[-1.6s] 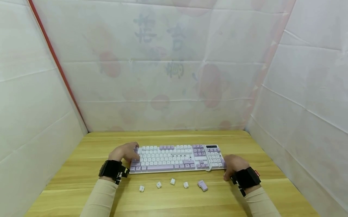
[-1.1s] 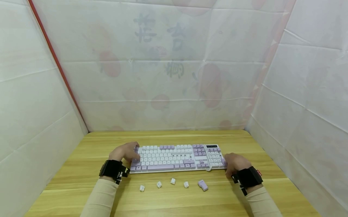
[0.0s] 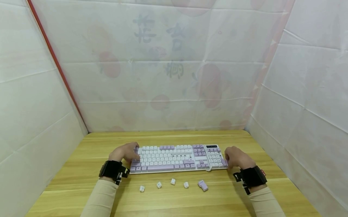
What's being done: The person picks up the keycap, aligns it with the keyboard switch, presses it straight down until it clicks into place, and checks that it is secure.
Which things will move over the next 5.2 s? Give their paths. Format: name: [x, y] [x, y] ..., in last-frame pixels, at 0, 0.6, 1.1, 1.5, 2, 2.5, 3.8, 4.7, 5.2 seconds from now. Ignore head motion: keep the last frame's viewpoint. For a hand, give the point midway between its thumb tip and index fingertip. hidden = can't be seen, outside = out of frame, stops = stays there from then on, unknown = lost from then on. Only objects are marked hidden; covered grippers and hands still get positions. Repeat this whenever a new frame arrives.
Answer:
right hand: [234, 166] [229, 161] [230, 160] [226, 158] [224, 157] [224, 156] [226, 155] [225, 157] [225, 157]

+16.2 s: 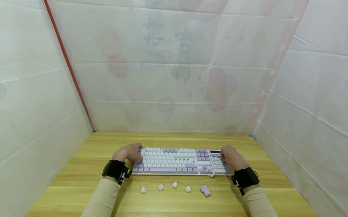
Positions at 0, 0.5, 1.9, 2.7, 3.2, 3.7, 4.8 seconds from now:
right hand: [229, 161] [226, 162] [226, 161] [225, 160] [220, 162] [217, 162] [211, 163]

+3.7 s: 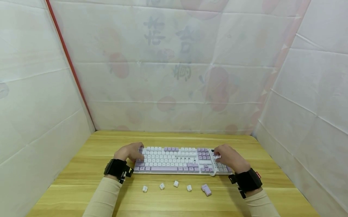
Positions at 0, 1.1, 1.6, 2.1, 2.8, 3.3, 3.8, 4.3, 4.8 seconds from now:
right hand: [218, 162] [212, 162] [209, 164] [207, 166] [203, 167] [199, 169] [197, 170] [192, 173] [189, 174]

